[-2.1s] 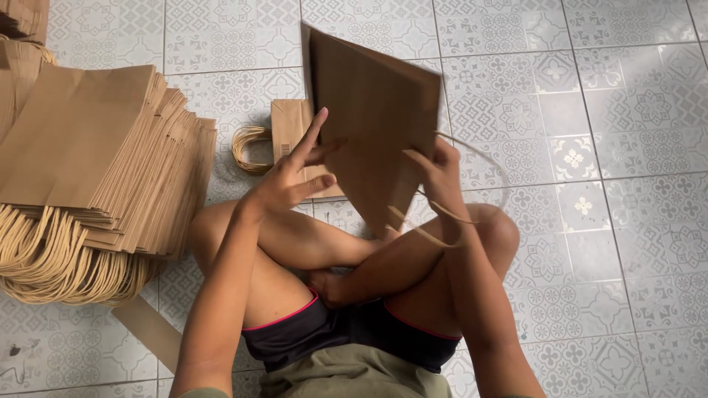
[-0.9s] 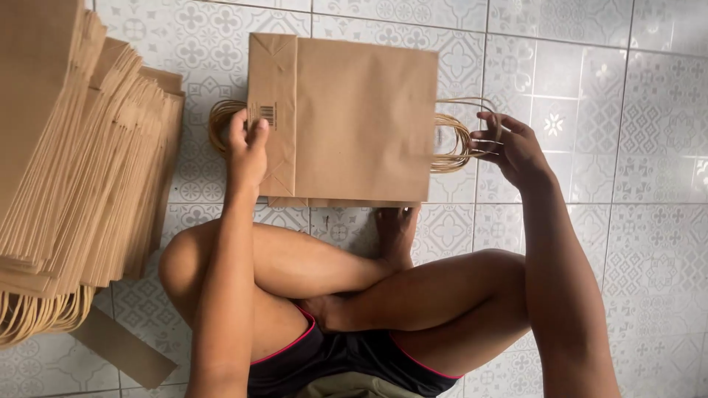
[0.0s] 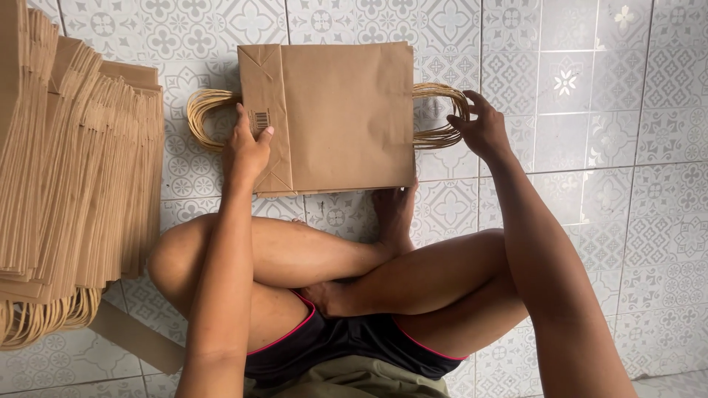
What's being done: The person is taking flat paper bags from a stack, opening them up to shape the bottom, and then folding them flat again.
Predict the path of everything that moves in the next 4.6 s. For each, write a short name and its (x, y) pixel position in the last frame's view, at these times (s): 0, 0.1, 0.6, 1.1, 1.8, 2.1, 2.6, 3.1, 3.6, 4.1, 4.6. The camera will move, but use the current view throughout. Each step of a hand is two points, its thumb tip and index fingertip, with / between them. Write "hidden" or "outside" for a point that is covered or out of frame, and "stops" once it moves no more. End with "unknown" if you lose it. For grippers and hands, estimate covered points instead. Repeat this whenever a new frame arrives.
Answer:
brown paper bag with handles: (329, 116) (330, 117) (331, 127) (341, 128) (347, 130) (350, 129) (351, 131) (357, 181) stops
brown paper bag with handles: (9, 72) (9, 72) (9, 72) (9, 72) (9, 72) (9, 72) (9, 72) (9, 72) outside outside (309, 149)
left hand: (269, 130)/(239, 108) (270, 133)/(242, 110) (271, 139)/(244, 115) (279, 122)/(257, 121) (284, 138)/(262, 123) (286, 137)/(262, 123) (285, 135)/(265, 127) (108, 253)/(92, 219) outside outside unknown
right hand: (450, 120)/(465, 93) (452, 118)/(463, 91) (437, 111)/(432, 95) (441, 118)/(437, 89) (407, 134)/(427, 123) (408, 131)/(429, 115) (403, 134)/(427, 121) (353, 90)/(362, 77) (26, 92)/(6, 56) (90, 130)/outside (334, 205)/(331, 179)

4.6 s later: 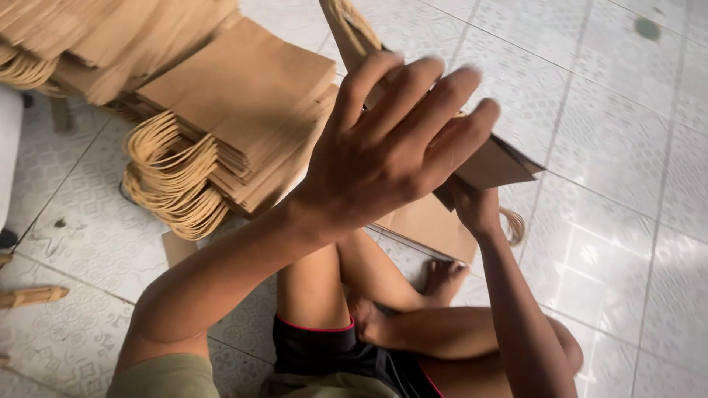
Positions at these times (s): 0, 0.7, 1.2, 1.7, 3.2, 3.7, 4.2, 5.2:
brown paper bag with handles: (448, 138) (456, 197) (464, 190) (450, 184) (455, 194) (451, 192) (454, 195) (462, 189)
left hand: (452, 93)/(476, 96) (421, 206)/(415, 194) (406, 193)/(399, 171) (415, 194)/(400, 169) (425, 206)/(418, 191) (409, 183)/(407, 180) (416, 205)/(415, 193) (415, 208)/(427, 188)
right hand: (445, 177)/(450, 161) (467, 230)/(475, 219) (529, 224)/(525, 215) (492, 219)/(502, 216) (481, 228)/(513, 212) (475, 225)/(503, 210) (522, 225)/(505, 214) (460, 253)/(452, 235)

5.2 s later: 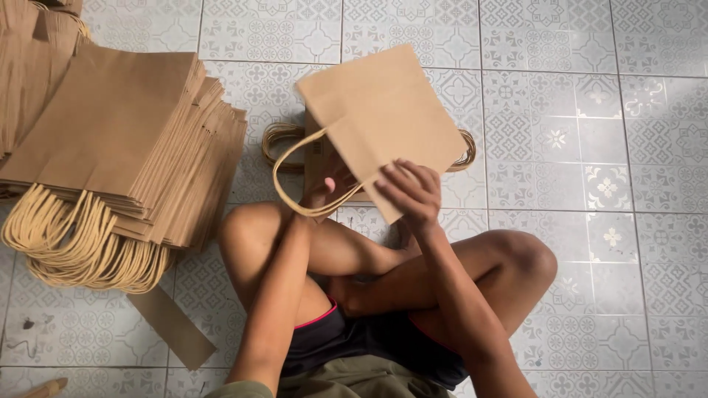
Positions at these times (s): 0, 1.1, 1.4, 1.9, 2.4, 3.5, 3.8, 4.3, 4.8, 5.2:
brown paper bag with handles: (382, 127) (380, 88) (375, 97) (392, 140) (395, 169) (388, 146) (348, 137) (352, 147) (363, 145) (362, 145)
left hand: (337, 167)/(347, 140) (379, 189)/(371, 151) (368, 180)/(361, 148) (326, 170)/(335, 147) (314, 189)/(325, 125) (306, 146)/(300, 126) (291, 136)/(280, 121) (299, 152)/(278, 133) (312, 163)/(295, 142) (314, 166)/(298, 148)
right hand: (388, 201)/(377, 185) (370, 181)/(383, 145) (375, 173)/(379, 155) (449, 185)/(446, 154) (454, 219)/(454, 183) (465, 139)/(458, 130) (492, 119)/(469, 121) (424, 148)/(438, 133) (407, 162)/(422, 134) (409, 158)/(420, 130)

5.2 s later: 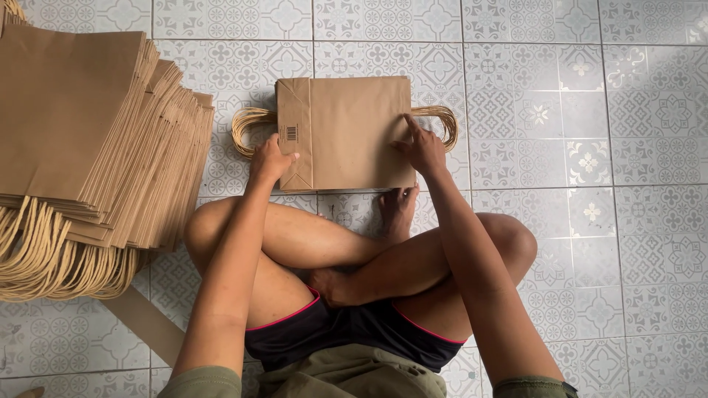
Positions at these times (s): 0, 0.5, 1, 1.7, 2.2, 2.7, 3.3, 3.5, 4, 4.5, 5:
brown paper bag with handles: (345, 133) (349, 136) (347, 134) (352, 145) (353, 139) (360, 135) (367, 137) (364, 139) (365, 140) (370, 140) (371, 140)
small stack of brown paper bags: (345, 137) (345, 137) (345, 137) (348, 150) (352, 144) (363, 142) (363, 142) (363, 142) (365, 145) stops
left hand: (295, 158)/(277, 139) (297, 159)/(279, 141) (297, 160)/(281, 148) (295, 141)/(279, 145) (302, 142)/(287, 143) (300, 168)/(302, 166) (302, 155)/(302, 156) (305, 155)/(303, 157) (301, 154)/(292, 156) (303, 148)/(299, 150) (305, 154)/(299, 156)
right hand: (395, 145)/(406, 115) (394, 143)/(412, 117) (393, 142)/(410, 118) (394, 138)/(416, 149) (391, 131)/(417, 147) (341, 184)/(343, 162) (329, 190)/(330, 159) (328, 192)/(330, 162) (328, 193)/(330, 164) (329, 197)/(331, 160) (330, 196)/(330, 157)

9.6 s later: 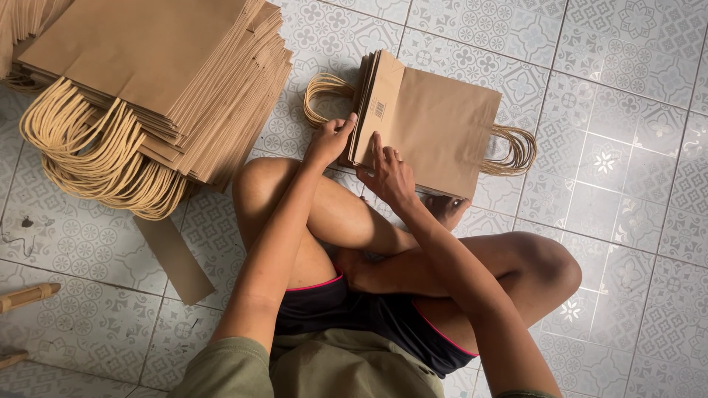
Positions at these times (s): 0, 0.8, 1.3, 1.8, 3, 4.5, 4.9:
brown paper bag with handles: (427, 128) (426, 129) (428, 130) (428, 129) (440, 119) (420, 102) (420, 101)
small stack of brown paper bags: (421, 132) (421, 133) (423, 133) (423, 132) (429, 123) (419, 106) (419, 105)
left hand: (354, 117)/(347, 126) (354, 117)/(348, 129) (356, 114)/(350, 124) (355, 117)/(347, 126) (354, 140)/(358, 121) (365, 76)/(353, 97) (363, 74)/(355, 93)
right hand: (358, 170)/(376, 132) (359, 172)/(375, 129) (359, 173)/(374, 132) (362, 172)/(376, 131) (373, 155)/(387, 112) (478, 92)/(481, 116) (477, 91)/(481, 115)

